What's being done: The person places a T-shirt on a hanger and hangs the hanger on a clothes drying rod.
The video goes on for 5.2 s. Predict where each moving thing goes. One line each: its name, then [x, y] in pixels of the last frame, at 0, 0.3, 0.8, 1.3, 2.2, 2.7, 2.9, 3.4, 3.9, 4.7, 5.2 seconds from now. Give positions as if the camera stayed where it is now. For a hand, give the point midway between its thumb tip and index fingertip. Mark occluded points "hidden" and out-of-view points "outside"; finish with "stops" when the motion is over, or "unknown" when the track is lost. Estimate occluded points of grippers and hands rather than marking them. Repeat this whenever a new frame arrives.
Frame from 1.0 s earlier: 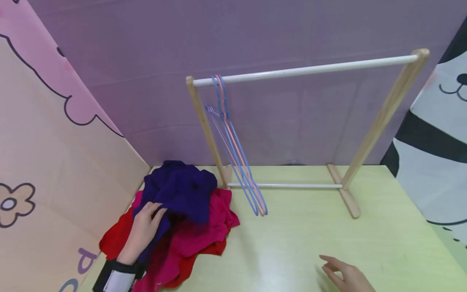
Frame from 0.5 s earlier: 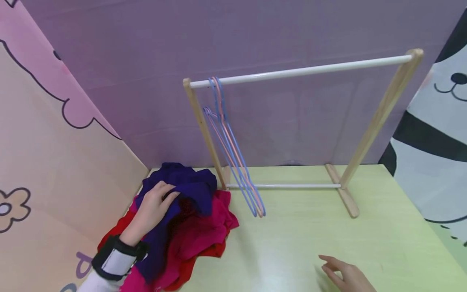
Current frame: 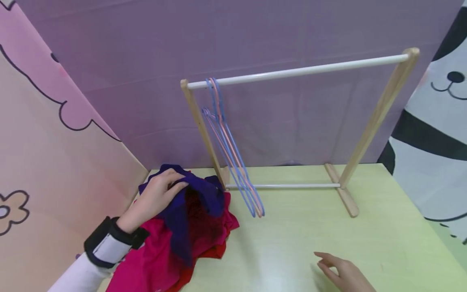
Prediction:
navy T-shirt: [187, 200] [197, 205] [218, 213] [241, 223] [254, 221] [282, 227] [289, 225] [281, 238] [272, 250] [262, 251] [259, 253]
left hand: [189, 183] [195, 174] [233, 177] [262, 196] [250, 206] [259, 215] [261, 223] [253, 230] [245, 244] [247, 221] [247, 227]
right hand: [316, 259] [306, 250] [267, 244] [267, 237] [341, 205] [369, 188] [383, 185] [369, 202] [338, 218] [272, 184] [248, 176]

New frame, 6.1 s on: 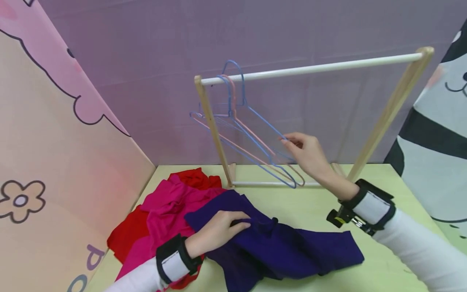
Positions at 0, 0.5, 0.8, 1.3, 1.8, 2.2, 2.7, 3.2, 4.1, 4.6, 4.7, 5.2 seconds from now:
blue wire hanger: hidden [277, 116] [297, 124] [328, 162] [356, 188] [354, 198] [345, 204] [317, 212] [273, 220] [256, 221] [255, 221] [249, 218]

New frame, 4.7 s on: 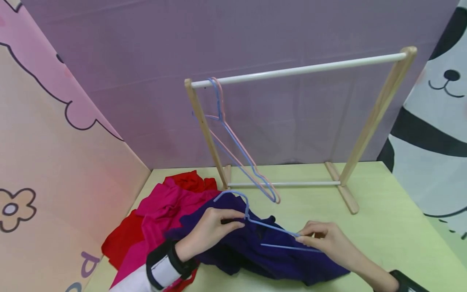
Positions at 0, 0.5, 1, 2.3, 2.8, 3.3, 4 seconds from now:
navy T-shirt: [255, 247] [254, 249] [254, 248] [254, 246] [254, 242] [256, 242] [266, 248]
blue wire hanger: [249, 222] [243, 219] [244, 220] [235, 215] [226, 210] [229, 212] [247, 222]
left hand: [246, 222] [241, 218] [241, 219] [233, 216] [225, 211] [228, 211] [246, 222]
right hand: [299, 238] [306, 232] [305, 223] [285, 233] [308, 232] [327, 231] [312, 233]

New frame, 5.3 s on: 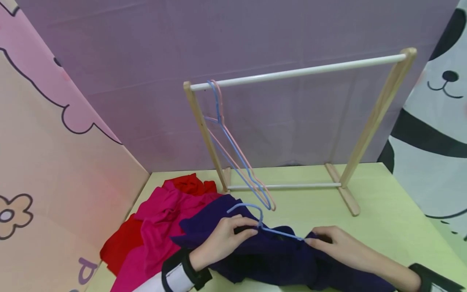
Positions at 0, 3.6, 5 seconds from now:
navy T-shirt: [277, 257] [370, 166] [365, 172]
blue wire hanger: [263, 228] [388, 99] [375, 108]
left hand: [260, 229] [230, 242] [211, 229]
right hand: [309, 243] [436, 131] [413, 143]

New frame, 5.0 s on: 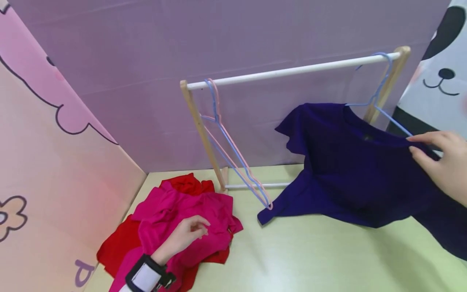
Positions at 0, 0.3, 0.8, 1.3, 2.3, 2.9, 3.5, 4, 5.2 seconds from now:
magenta T-shirt: [177, 221] [177, 221] [177, 221] [182, 223] [190, 229] [223, 217] [281, 230] [281, 245] [274, 242]
left hand: [210, 229] [203, 242] [198, 253] [196, 244] [202, 191] [232, 184] [289, 195] [298, 214] [272, 227]
right hand: [411, 140] [395, 161] [364, 206] [362, 221] [365, 229] [358, 230] [325, 223] [306, 224] [309, 213]

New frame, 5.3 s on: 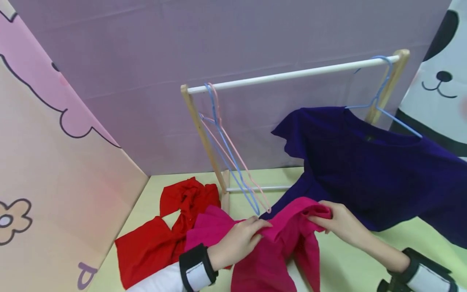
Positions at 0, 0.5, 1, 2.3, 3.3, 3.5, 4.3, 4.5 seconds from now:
magenta T-shirt: [271, 245] [269, 237] [273, 235] [271, 240] [269, 241] [269, 241] [268, 240] hidden
pink wire hanger: [230, 148] [230, 148] [230, 148] [230, 148] [232, 148] [233, 144] [240, 125] hidden
left hand: [268, 228] [253, 217] [249, 213] [254, 218] stops
right hand: [311, 216] [326, 208] [329, 203] [302, 203] [258, 177] [262, 169] [280, 147] unknown

